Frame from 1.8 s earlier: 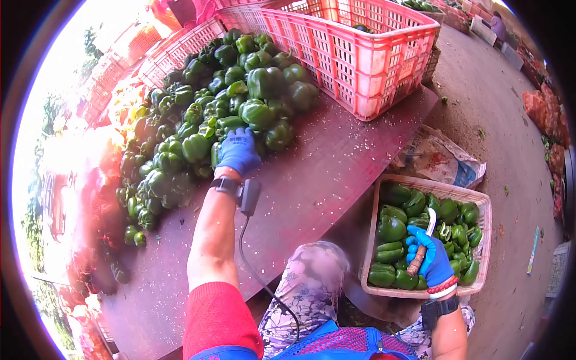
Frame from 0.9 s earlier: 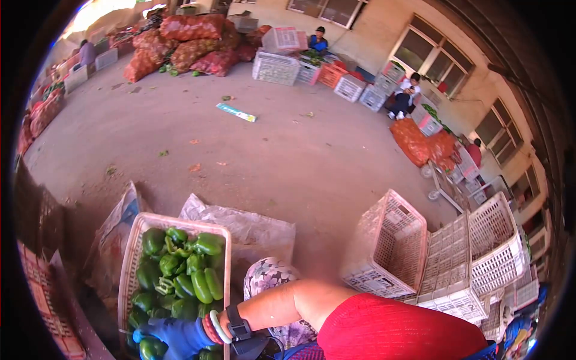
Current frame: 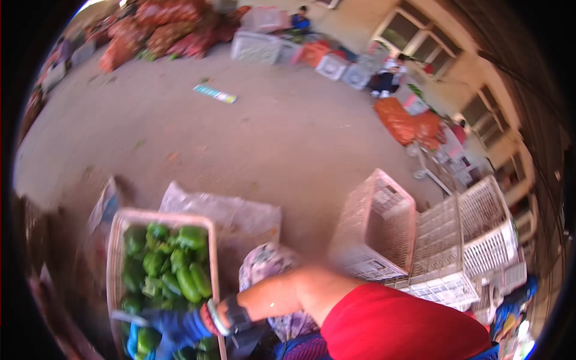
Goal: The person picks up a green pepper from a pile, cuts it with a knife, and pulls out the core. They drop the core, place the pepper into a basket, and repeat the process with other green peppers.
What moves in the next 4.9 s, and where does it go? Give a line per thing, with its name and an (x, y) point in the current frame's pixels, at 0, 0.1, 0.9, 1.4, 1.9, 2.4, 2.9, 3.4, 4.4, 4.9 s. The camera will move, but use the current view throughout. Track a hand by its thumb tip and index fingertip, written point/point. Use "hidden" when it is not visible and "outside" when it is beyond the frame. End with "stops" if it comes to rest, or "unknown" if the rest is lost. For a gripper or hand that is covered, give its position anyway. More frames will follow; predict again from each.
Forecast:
curved knife with wooden handle: (132, 319) (131, 310) (143, 310) (141, 303) (163, 326) (177, 292) (160, 308) (147, 317) (147, 255) (157, 240)
green bell pepper: (148, 340) (142, 338) (139, 348) (136, 337) (125, 332) (145, 276) (150, 325) (152, 337) (137, 280) (153, 238)
left hand: (157, 334)/(142, 316) (151, 343)/(137, 324) (144, 356)/(127, 332) (155, 339)/(141, 330) outside/(99, 335) (195, 332)/(164, 333) (154, 345)/(160, 337) (170, 348)/(168, 341) (133, 349)/(121, 340) (129, 357)/(140, 348)
right hand: (160, 353)/(134, 330) (157, 352)/(135, 335) (152, 345)/(134, 323) (143, 333)/(127, 310) (123, 275)/(114, 299) (145, 245)/(133, 265) (145, 303)/(134, 305) (152, 343)/(145, 334) (138, 274)/(141, 266) (163, 245)/(156, 234)

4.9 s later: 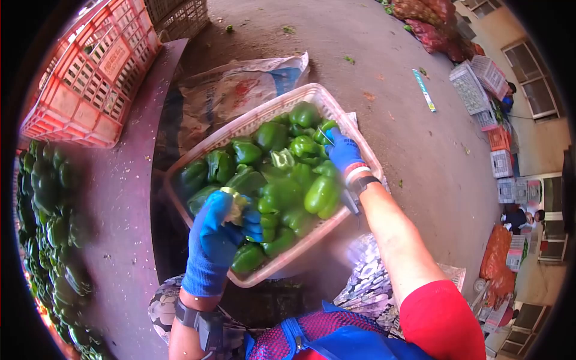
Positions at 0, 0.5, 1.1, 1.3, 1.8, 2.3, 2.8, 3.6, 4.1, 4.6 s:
curved knife with wooden handle: (327, 138) (315, 137) (251, 247) (253, 220) (258, 203) (247, 178) (215, 199) (296, 196) (266, 204) (215, 216)
green bell pepper: (328, 133) (306, 148) hidden hidden hidden hidden hidden hidden hidden hidden
green bell pepper: (57, 231) (57, 231) (57, 231) (57, 231) (57, 231) (57, 231) (57, 231) (57, 231) (57, 226) (173, 228)
left hand: (218, 192)/(243, 197) (230, 211)/(249, 207) (250, 277)/(230, 260) (254, 257)/(232, 241) (243, 229)/(228, 208) (195, 194)/(232, 197) (210, 198)/(237, 225) outside (84, 225)/(73, 225) (183, 247)/(173, 226)
right hand: (328, 147)/(330, 134) (309, 158)/(305, 141) (234, 256)/(236, 252) (236, 247)/(242, 239) (238, 212)/(248, 212) (232, 189)/(226, 189) (229, 226)/(229, 208) (285, 161)/(282, 170) (251, 196)/(240, 195) (204, 235)/(197, 220)

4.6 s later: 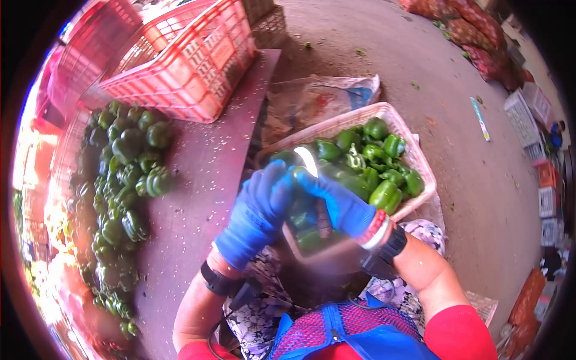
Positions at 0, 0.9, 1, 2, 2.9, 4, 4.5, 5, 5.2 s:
curved knife with wooden handle: (313, 175) (339, 191) (325, 194) (347, 172) hidden hidden hidden (399, 167) (370, 185)
green bell pepper: (286, 171) (298, 174) (304, 175) (324, 187) (289, 174) hidden hidden (347, 165) (346, 178)
left hand: (280, 195)/(285, 170) (306, 189)/(291, 171) (312, 191)/(293, 172) (320, 205)/(312, 173) (271, 169)/(283, 149) unknown
right hand: (306, 182)/(293, 180) (326, 202)/(332, 155) (321, 201)/(329, 159) (329, 201)/(321, 162) (393, 161)/(403, 153) unknown

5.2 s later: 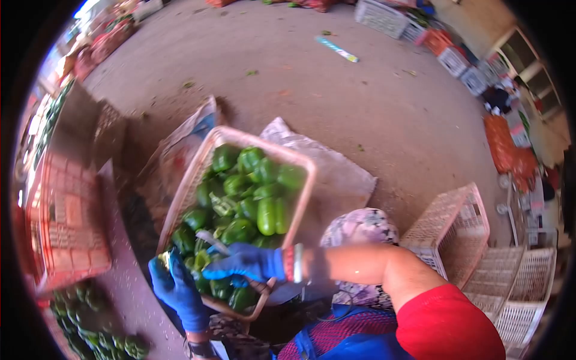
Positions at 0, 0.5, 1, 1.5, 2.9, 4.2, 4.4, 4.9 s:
curved knife with wooden handle: (220, 247) (233, 158) (214, 186) (182, 238) hidden (181, 250) (197, 274) (196, 252)
green bell pepper: (193, 264) (163, 279) (155, 286) hidden hidden hidden hidden hidden
lobed green bell pepper: (135, 347) (135, 347) (135, 347) (135, 347) (135, 347) (177, 277) (173, 272) (140, 292)
left hand: (172, 256)/(172, 258) (167, 271)/(167, 275) (142, 283)/(156, 276) (172, 274)/(182, 264) outside (175, 290)/(173, 271) (176, 284)/(171, 270) (142, 301)/(143, 291)
right hand: (208, 266)/(211, 260) (235, 172)/(236, 162) (214, 193)/(214, 175) (175, 257)/(176, 250) (204, 178)/(198, 185) (189, 280)/(170, 245) (203, 279)/(175, 241) (201, 276)/(185, 246)

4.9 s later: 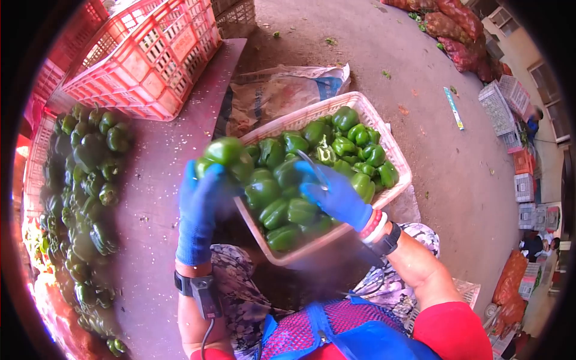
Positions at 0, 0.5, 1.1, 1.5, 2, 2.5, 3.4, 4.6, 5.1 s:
curved knife with wooden handle: (314, 169) (335, 162) (399, 165) (423, 163) (395, 157) (358, 153) hidden hidden (318, 164)
lobed green bell pepper: (224, 160) (304, 199) (406, 128) (412, 153) (375, 171) (340, 170) (282, 159) (266, 153) hidden
left hand: (224, 170)/(225, 162) (279, 203)/(289, 184) (303, 139)/(287, 130) (321, 148)/(317, 123) (374, 184)/(368, 162) (339, 162)/(327, 157) (294, 161)/(293, 160) (281, 159)/(279, 150) (303, 203)/(306, 211)
right hand: (302, 193)/(302, 157) (325, 186)/(302, 157) (432, 123)/(398, 114) (430, 147)/(408, 140) (384, 173)/(369, 155) (355, 155)/(330, 158) (330, 132)/(335, 121) (312, 136)/(317, 124) (303, 184)/(301, 178)

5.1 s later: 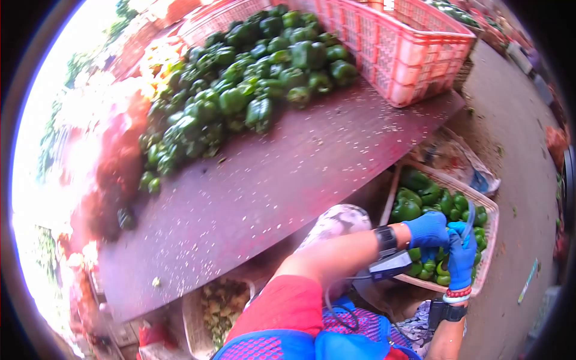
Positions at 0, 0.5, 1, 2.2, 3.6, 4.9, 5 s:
curved knife with wooden handle: (468, 227) (460, 229) (455, 239) (459, 232) (457, 216) (470, 215) (467, 215)
small green pepper: (155, 185) (155, 185) (155, 185) (155, 183) (452, 231) stops
left hand: (452, 239)/(446, 246) (259, 220)/(259, 211) (161, 270)/(153, 268) (161, 186)/(151, 182) (442, 235)/(453, 224) (446, 230)/(450, 228) (452, 232)/(456, 232)
right hand: (453, 230)/(452, 226) (470, 204)/(464, 213) (460, 214)/(457, 223) (464, 204)/(460, 210) (437, 237)/(459, 213) (460, 234)/(466, 215) (454, 236)/(462, 217)

